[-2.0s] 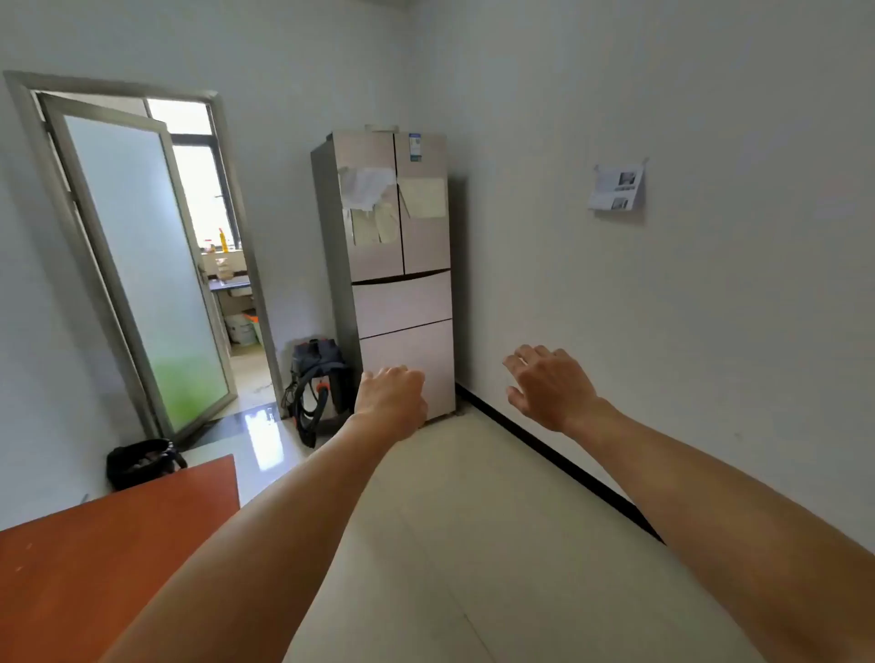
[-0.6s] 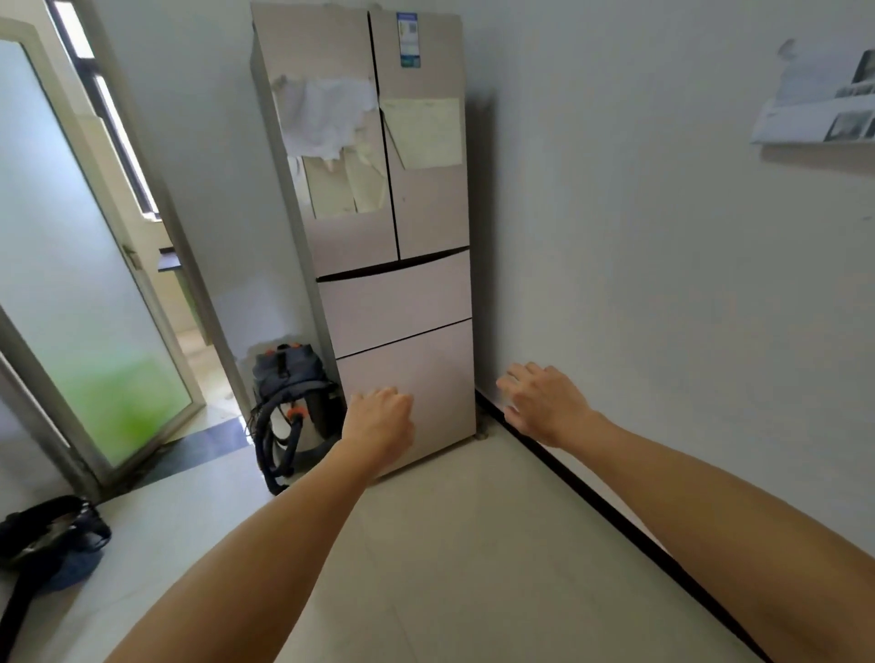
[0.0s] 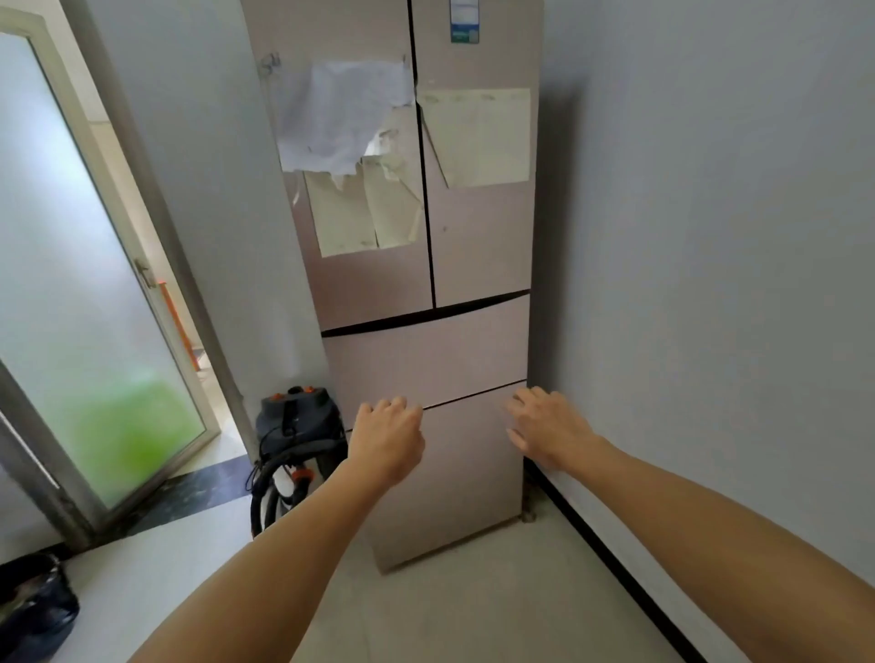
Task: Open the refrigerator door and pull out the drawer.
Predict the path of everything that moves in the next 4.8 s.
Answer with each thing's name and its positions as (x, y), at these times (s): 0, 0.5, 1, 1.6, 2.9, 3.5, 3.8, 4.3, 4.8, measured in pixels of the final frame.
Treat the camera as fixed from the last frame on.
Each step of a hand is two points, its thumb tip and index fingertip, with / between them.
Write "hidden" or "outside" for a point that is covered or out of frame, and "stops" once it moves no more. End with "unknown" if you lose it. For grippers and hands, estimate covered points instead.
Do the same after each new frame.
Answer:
right upper refrigerator door: (479, 148) (479, 148) (473, 192) (478, 204) (543, 148) (587, 147) (589, 147) (524, 180) (524, 180)
left upper refrigerator door with torn papers: (349, 164) (349, 164) (349, 164) (349, 164) (349, 164) (349, 164) (349, 164) (349, 164) (360, 183)
left hand: (418, 422)/(414, 416) (402, 299)/(401, 296) (428, 258)/(435, 245) (436, 250)/(440, 234) (512, 186)/(502, 183) (592, 181)/(590, 166) (600, 179)/(599, 162) (521, 247)/(519, 240) (387, 303)/(393, 310)
right hand: (507, 423)/(511, 405) (464, 323)/(467, 312) (466, 290)/(473, 302) (474, 288)/(460, 301) (538, 274)/(532, 259) (609, 271)/(598, 243) (616, 273)/(601, 243) (571, 276)/(564, 257) (436, 253)/(434, 232)

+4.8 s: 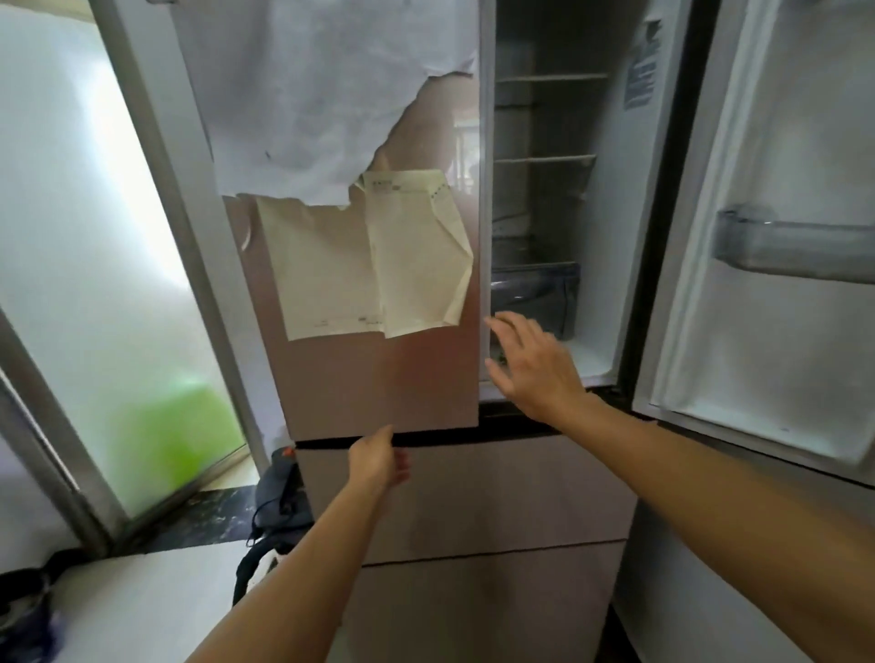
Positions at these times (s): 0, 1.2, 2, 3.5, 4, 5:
left upper refrigerator door with torn papers: (353, 226) (351, 258) (194, 254) (179, 263) stops
clear plastic refrigerator drawer: (533, 298) (533, 298) (533, 298) (533, 298) (533, 298) (464, 327)
left hand: (388, 432)/(397, 444) (380, 423)/(402, 437) (90, 490)/(132, 489) (262, 416)/(263, 395) (403, 328)/(401, 318) (429, 294)/(415, 291)
right hand: (486, 360)/(490, 318) (439, 330)/(448, 286) (385, 426)/(390, 398) (410, 414)/(419, 389) (517, 290)/(514, 300) (558, 281)/(536, 292)

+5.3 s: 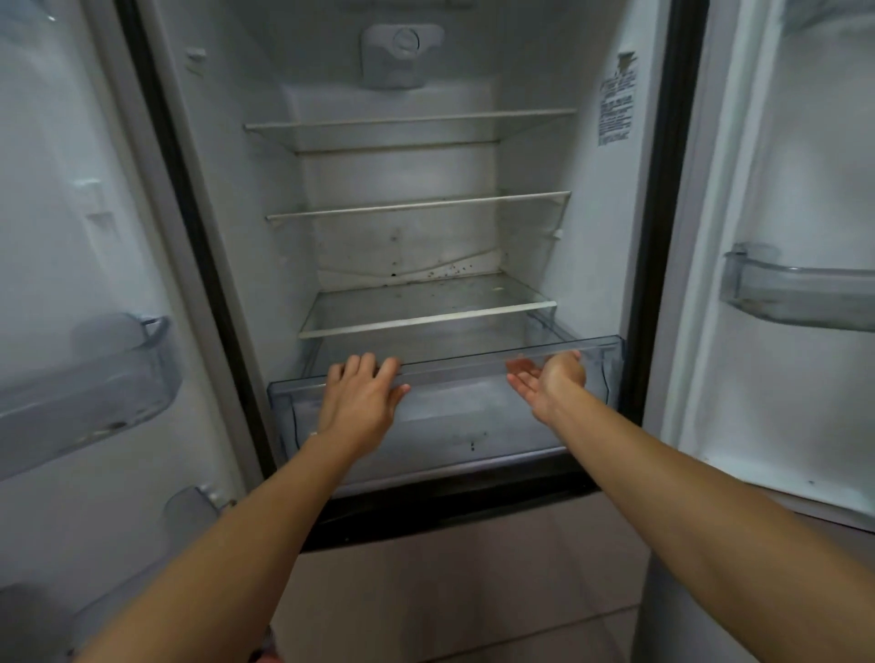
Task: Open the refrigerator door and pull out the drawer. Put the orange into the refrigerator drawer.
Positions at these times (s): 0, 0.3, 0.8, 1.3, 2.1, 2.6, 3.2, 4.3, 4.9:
clear plastic refrigerator drawer: (451, 414) (458, 430) (478, 425) (478, 425) hidden hidden hidden hidden hidden
left hand: (407, 384)/(390, 372) (407, 400)/(400, 377) (382, 483)/(383, 446) outside unknown
right hand: (572, 352)/(541, 363) (578, 381)/(553, 380) (516, 423)/(519, 435) outside unknown

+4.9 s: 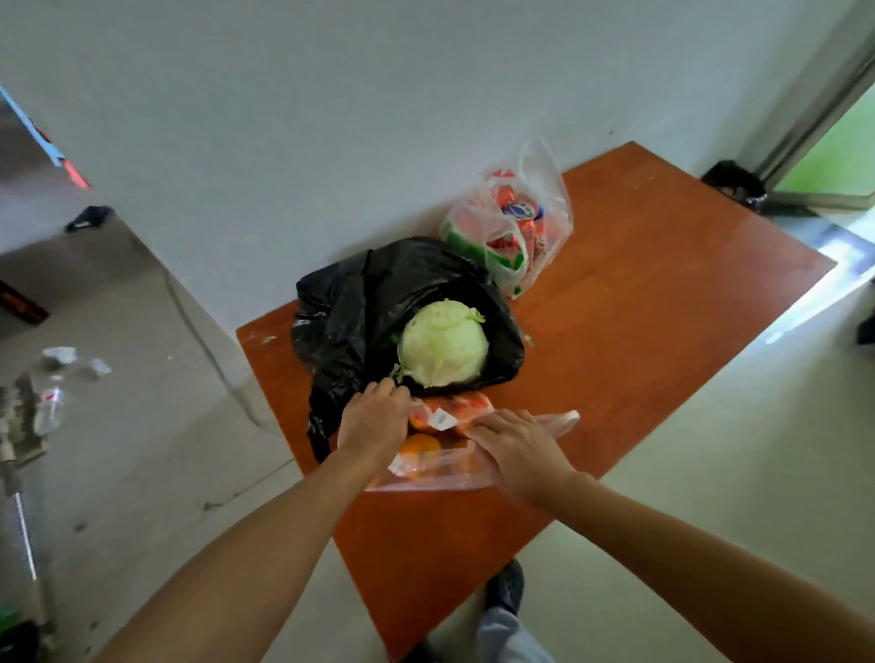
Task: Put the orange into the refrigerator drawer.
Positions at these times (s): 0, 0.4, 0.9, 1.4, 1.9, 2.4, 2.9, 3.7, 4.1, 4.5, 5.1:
clear plastic bag of oranges: (440, 448) (444, 440) (457, 436) (466, 449) (453, 447) (470, 441) (453, 441) (521, 496) hidden hidden hidden
orange with a dark line: (472, 411) (472, 411) (472, 411) (472, 411) (470, 417) (514, 397) (544, 434) (809, 455) outside outside outside
darker orange: (472, 463) (472, 463) (472, 463) (472, 463) (472, 463) (472, 463) (532, 450) (667, 420) outside outside outside
left hand: (405, 398)/(406, 393) (397, 432)/(415, 411) (434, 427)/(427, 386) (453, 468)/(429, 390) (446, 468)/(435, 403) (468, 487)/(460, 424) (465, 470)/(492, 438) (626, 438)/(664, 399) outside outside outside
right hand: (472, 446)/(468, 445) (495, 419)/(473, 385) (502, 449)/(477, 424) (524, 478)/(512, 488) (471, 435)/(473, 388) (507, 400)/(510, 385) (541, 459)/(541, 403) (764, 473)/(816, 414) outside outside outside

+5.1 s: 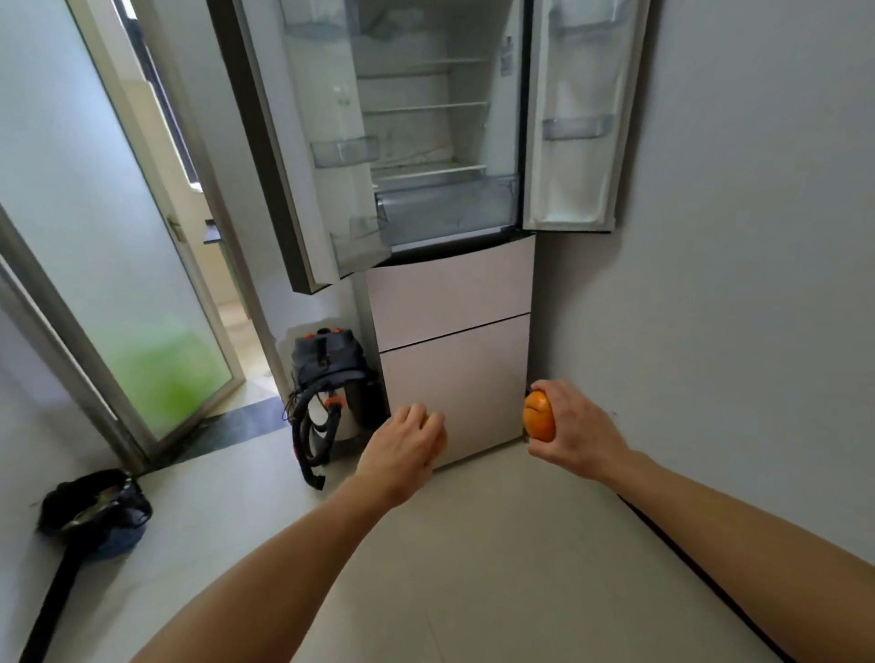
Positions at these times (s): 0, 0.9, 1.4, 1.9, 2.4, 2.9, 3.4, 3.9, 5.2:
orange with a dark line: (540, 416) (498, 191) (456, 157) (436, 200) (434, 202) (438, 192) (438, 192) (438, 192) hidden
darker orange: (439, 442) (446, 187) (427, 164) (424, 193) (422, 197) (426, 185) (449, 180) (479, 174) hidden
left hand: (426, 468)/(435, 431) (446, 203)/(444, 180) (427, 177)/(425, 158) (422, 206)/(418, 194) (422, 207)/(414, 193) (418, 193)/(413, 189) (419, 173)/(413, 171) (418, 248)/(413, 252) unknown
right hand: (524, 446)/(532, 388) (491, 207)/(494, 179) (456, 172)/(452, 148) (443, 206)/(435, 197) (439, 209)/(429, 200) (450, 190)/(450, 185) (437, 162)/(432, 157) (428, 221)/(415, 216) unknown

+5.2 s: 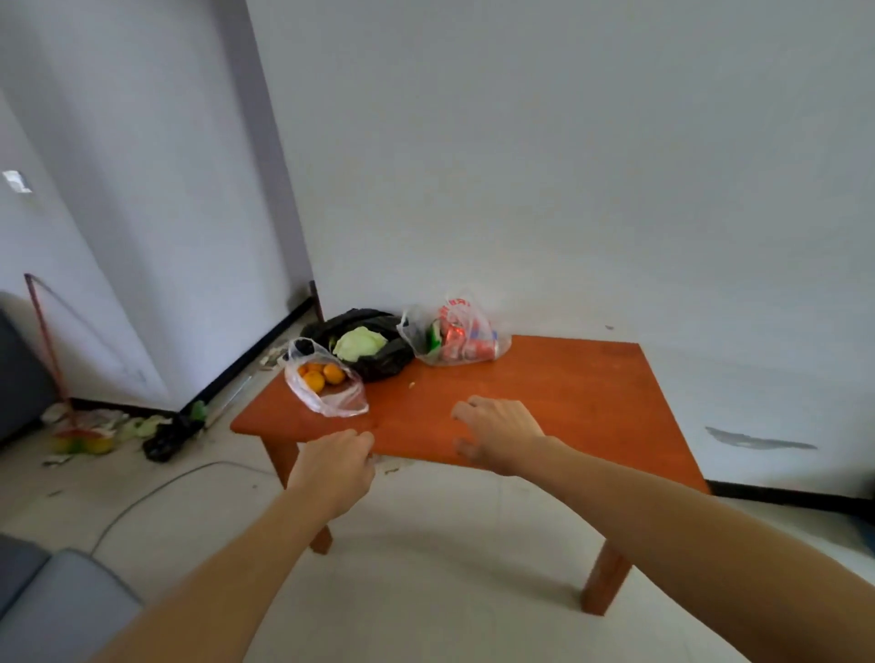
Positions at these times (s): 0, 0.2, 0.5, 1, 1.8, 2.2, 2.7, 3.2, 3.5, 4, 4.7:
orange: (334, 373) (334, 373) (334, 373) (334, 373) (330, 377) (329, 379) (332, 388) (335, 400) (332, 409) (344, 377) (366, 529)
yellowish orange: (314, 383) (314, 383) (314, 383) (314, 383) (314, 383) (314, 383) (314, 383) (311, 391) (306, 395) (323, 368) (376, 475)
left hand: (373, 449)/(370, 456) (318, 422)/(316, 426) (272, 383)/(270, 387) (296, 363)/(302, 360) (296, 364)/(312, 356) (299, 363)/(314, 359) (303, 375)/(304, 372) (307, 379)/(321, 383) (296, 384)/(312, 384) (308, 366)/(330, 353) (347, 461)/(373, 456)
right hand: (449, 433)/(450, 410) (384, 408)/(387, 393) (328, 385)/(332, 375) (325, 368)/(331, 362) (322, 375)/(324, 359) (320, 390)/(328, 374) (319, 391)/(334, 385) (317, 398)/(348, 391) (317, 406)/(346, 395) (325, 374)/(349, 366) (339, 524)/(383, 504)

